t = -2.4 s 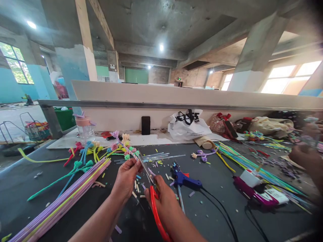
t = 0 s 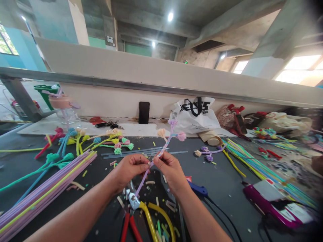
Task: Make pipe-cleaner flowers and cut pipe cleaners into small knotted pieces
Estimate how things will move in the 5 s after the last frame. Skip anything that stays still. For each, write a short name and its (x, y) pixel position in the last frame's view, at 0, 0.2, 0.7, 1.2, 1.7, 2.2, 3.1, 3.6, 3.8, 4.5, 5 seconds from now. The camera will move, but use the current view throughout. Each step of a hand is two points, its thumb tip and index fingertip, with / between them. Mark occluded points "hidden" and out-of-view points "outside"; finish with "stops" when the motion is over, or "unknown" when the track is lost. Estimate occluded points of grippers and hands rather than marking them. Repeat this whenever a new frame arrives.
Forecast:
pastel pipe-cleaner flower sprig: (164, 149) (164, 151) (164, 151) (164, 150) (162, 151) (169, 151) (165, 151) (163, 150) (165, 151) (166, 151) (170, 153)
left hand: (152, 166)/(151, 168) (151, 164)/(149, 166) (151, 165)/(150, 167) (150, 169)/(150, 168) (150, 170)/(148, 168) (152, 167)/(150, 167) (150, 168)/(149, 172) (148, 172)/(155, 174) (150, 169)/(152, 174) (151, 173)/(156, 173) (148, 167)/(145, 172)
right hand: (154, 160)/(155, 163) (152, 163)/(153, 165) (153, 164)/(153, 165) (153, 163)/(155, 166) (152, 164)/(154, 167) (154, 162)/(154, 165) (151, 168)/(152, 168) (155, 168)/(155, 168) (153, 167)/(155, 168) (157, 170)/(157, 170) (152, 167)/(151, 169)

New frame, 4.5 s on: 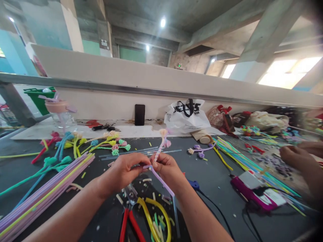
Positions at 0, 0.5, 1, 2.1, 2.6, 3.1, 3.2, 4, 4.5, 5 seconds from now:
pastel pipe-cleaner flower sprig: (160, 149) (164, 151) (162, 150) (172, 151) (165, 148) (167, 150) (164, 150) (163, 151) (168, 153) (170, 155)
left hand: (147, 168)/(151, 168) (145, 164)/(142, 169) (143, 163)/(142, 167) (147, 164)/(152, 161) (148, 170)/(155, 162) (148, 161)/(148, 164) (147, 162)/(147, 164) (149, 163)/(146, 166) (149, 162)/(146, 166) (147, 165)/(144, 169)
right hand: (152, 165)/(153, 166) (148, 164)/(148, 166) (148, 163)/(145, 166) (152, 158)/(152, 162) (151, 160)/(151, 166) (150, 159)/(150, 160) (149, 160)/(149, 160) (148, 161)/(147, 162) (147, 161)/(145, 165) (147, 163)/(146, 165)

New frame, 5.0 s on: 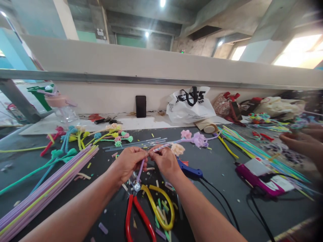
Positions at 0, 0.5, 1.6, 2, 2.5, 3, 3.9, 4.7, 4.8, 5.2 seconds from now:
pastel pipe-cleaner flower sprig: (173, 144) (171, 144) (162, 141) (168, 144) (170, 142) (177, 146) (165, 178) (150, 182) (150, 182) (146, 183)
left hand: (150, 154)/(147, 159) (148, 154)/(145, 157) (148, 154)/(146, 157) (147, 157)/(145, 157) (150, 153)/(151, 152) (149, 151)/(147, 157) (146, 146)/(144, 150) (150, 149)/(149, 153) (149, 148)/(149, 155) (151, 149)/(150, 157)
right hand: (150, 153)/(149, 155) (151, 151)/(151, 154) (146, 158)/(147, 160) (147, 156)/(148, 156) (151, 150)/(152, 154) (151, 151)/(151, 155) (150, 149)/(147, 150) (147, 152)/(150, 158) (148, 152)/(151, 159) (151, 153)/(151, 161)

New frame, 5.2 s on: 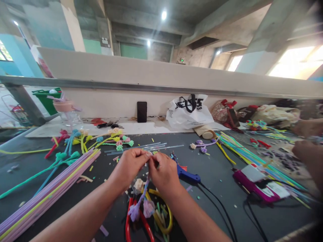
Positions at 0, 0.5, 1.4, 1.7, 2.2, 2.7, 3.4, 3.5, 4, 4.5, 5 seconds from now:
pastel pipe-cleaner flower sprig: (146, 186) (153, 186) (149, 191) (154, 193) (151, 195) (152, 189) (157, 193) (155, 190) (144, 184) (148, 152) (136, 143)
left hand: (151, 153)/(150, 161) (154, 152)/(150, 159) (156, 164)/(150, 172) (159, 170)/(153, 176) (160, 171)/(148, 178) (160, 167)/(154, 177) (160, 167)/(152, 176) (159, 165)/(150, 175) (154, 161)/(151, 166) (139, 151)/(140, 148) (148, 153)/(150, 150)
right hand: (151, 157)/(151, 165) (152, 158)/(153, 164) (156, 165)/(152, 161) (158, 165)/(156, 168) (157, 167)/(158, 170) (160, 156)/(160, 163) (157, 164)/(160, 167) (156, 162)/(159, 165) (157, 155)/(159, 159) (173, 143)/(173, 142) (166, 146)/(166, 145)

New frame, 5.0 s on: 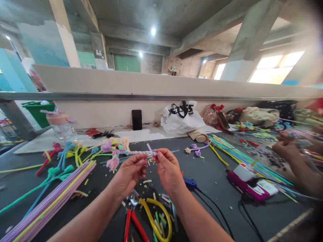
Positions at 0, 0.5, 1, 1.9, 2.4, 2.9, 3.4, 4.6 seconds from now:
pastel pipe-cleaner flower sprig: (131, 153) (124, 154) (125, 156) (129, 154) (128, 153) (126, 150) (129, 152) (127, 149)
left hand: (143, 161)/(145, 158) (144, 159)/(144, 161) (144, 160)/(143, 162) (144, 161)/(143, 166) (142, 160)/(141, 167) (141, 159)/(139, 168) (141, 159)/(139, 165) (139, 157)/(141, 164)
right hand: (160, 153)/(159, 152) (149, 160)/(149, 160) (148, 163)/(145, 166) (145, 165)/(148, 174) (142, 167)/(142, 177) (143, 165)/(142, 174) (141, 169)/(138, 178) (143, 164)/(141, 170)

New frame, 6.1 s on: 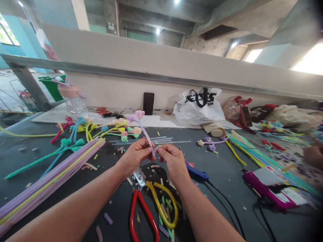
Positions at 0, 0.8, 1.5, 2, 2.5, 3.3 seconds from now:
pastel pipe-cleaner flower sprig: (144, 132) (144, 133) (139, 133) (148, 131) (148, 131) (161, 133)
left hand: (154, 148)/(154, 149) (154, 147)/(153, 149) (154, 147)/(150, 151) (156, 146)/(154, 149) (155, 151)/(155, 152) (156, 155)/(157, 160)
right hand: (159, 149)/(158, 154) (158, 149)/(156, 151) (154, 153)/(155, 152) (156, 149)/(157, 150) stops

